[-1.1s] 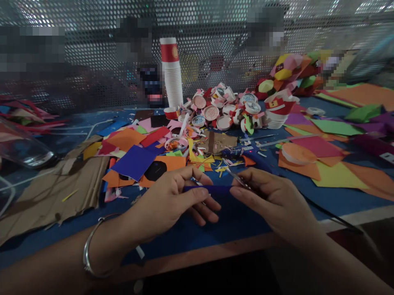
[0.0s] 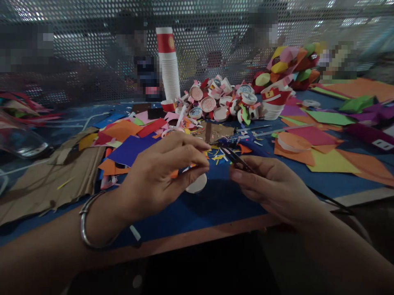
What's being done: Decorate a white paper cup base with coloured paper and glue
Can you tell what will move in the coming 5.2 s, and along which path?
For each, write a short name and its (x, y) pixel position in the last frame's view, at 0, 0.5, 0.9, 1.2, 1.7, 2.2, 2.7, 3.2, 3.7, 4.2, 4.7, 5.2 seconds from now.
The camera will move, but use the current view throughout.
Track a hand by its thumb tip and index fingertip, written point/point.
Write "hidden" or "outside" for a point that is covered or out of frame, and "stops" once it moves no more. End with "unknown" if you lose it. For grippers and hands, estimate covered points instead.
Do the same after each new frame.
dark blue paper strip: (187, 170) (187, 165) (189, 167) (192, 166) (191, 167) (191, 166) (191, 167) (190, 167) (193, 168) (202, 174) (188, 166) (184, 169)
dark-handled thread snips: (241, 165) (232, 181) (227, 186) (228, 186) (227, 186) (228, 186) (227, 187) (230, 183) (229, 181) (236, 178) (231, 179) (228, 185)
left hand: (201, 170)/(210, 171) (195, 168)/(193, 157) (197, 173)/(195, 162) (202, 173)/(196, 165) (202, 173)/(196, 165) (202, 173)/(197, 166) (202, 173)/(197, 165) (201, 172)/(194, 163) (203, 174)/(192, 166) (206, 173)/(189, 168) (192, 169)/(184, 160) (192, 177)/(187, 165)
right hand: (226, 171)/(234, 179) (217, 183)/(224, 192) (213, 189)/(223, 198) (213, 190)/(224, 199) (214, 189)/(223, 198) (215, 188)/(225, 199) (215, 188)/(225, 199) (217, 186)/(228, 197) (219, 183)/(231, 196) (223, 177)/(233, 193) (220, 180)/(229, 192) (215, 187)/(227, 199)

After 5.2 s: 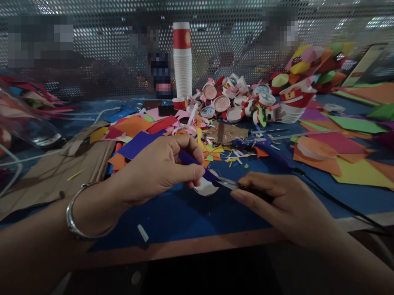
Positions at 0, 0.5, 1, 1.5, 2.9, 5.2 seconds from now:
dark blue paper strip: (199, 168) (200, 166) (202, 165) (204, 167) (216, 173) (199, 146)
dark-handled thread snips: (245, 188) (245, 190) (247, 189) (250, 189) (256, 184) (252, 182)
left hand: (207, 176)/(203, 164) (211, 175)/(208, 165) (213, 172)/(206, 163) (215, 173)/(204, 166) (230, 179)/(206, 172) (200, 148)/(186, 149)
right hand: (230, 190)/(243, 204) (232, 190)/(244, 206) (235, 190)/(247, 207) (235, 188)/(244, 203) (239, 185)/(249, 202) unknown

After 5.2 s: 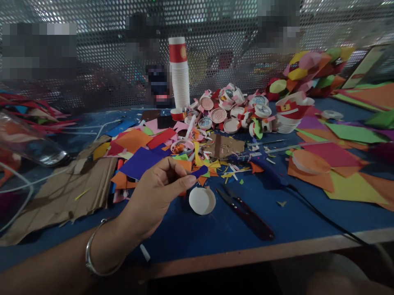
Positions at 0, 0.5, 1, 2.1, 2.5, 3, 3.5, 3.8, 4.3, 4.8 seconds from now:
dark blue paper strip: (196, 173) (195, 169) (195, 171) (186, 172) (191, 172) (198, 180) (198, 183) (198, 183) (201, 184) (194, 184)
dark-handled thread snips: (245, 213) (245, 213) (245, 213) (244, 203) (243, 209) (248, 208) stops
left hand: (197, 175)/(185, 176) (196, 173)/(187, 165) (197, 175)/(190, 165) (193, 169)/(181, 165) (196, 167)/(188, 166) (206, 180)/(193, 177) (207, 183)/(193, 183) (207, 183)/(193, 183) (207, 183)/(199, 178) (203, 187)/(196, 172)

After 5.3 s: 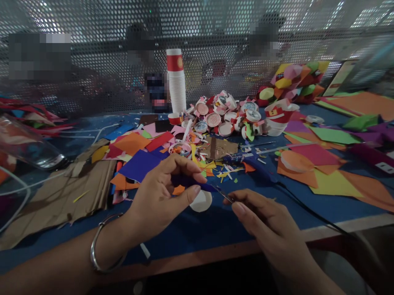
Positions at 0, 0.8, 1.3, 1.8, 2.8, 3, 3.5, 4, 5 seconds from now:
dark blue paper strip: (194, 183) (197, 184) (194, 188) (219, 214) (219, 218) (216, 217) (223, 213) (227, 212) (228, 212)
dark-handled thread snips: (243, 206) (246, 201) (237, 191) (241, 196) stops
translucent grey pen: (263, 143) (263, 143) (263, 143) (273, 140) (297, 130) (267, 180) (251, 199) (245, 198) (241, 198)
left hand: (202, 185)/(198, 173) (202, 183)/(190, 166) (197, 185)/(194, 176) (216, 218)/(226, 204) (231, 261)/(241, 233) (229, 258)/(240, 235) (231, 249)/(232, 240) (227, 253)/(234, 233) (229, 252)/(237, 232)
right hand: (233, 203)/(225, 205) (239, 196)/(232, 200) (236, 190)/(238, 185) (254, 139)/(258, 136) (274, 137)/(277, 134) (264, 179)/(264, 178) (237, 201)/(235, 199) (237, 203)/(234, 201) (233, 203)/(231, 202)

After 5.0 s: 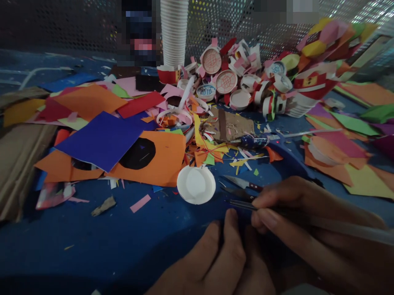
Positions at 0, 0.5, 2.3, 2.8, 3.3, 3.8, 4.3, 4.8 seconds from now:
translucent grey pen: (317, 221) (318, 222) (322, 226) (321, 226) (322, 227) (320, 226) (323, 227) (324, 227)

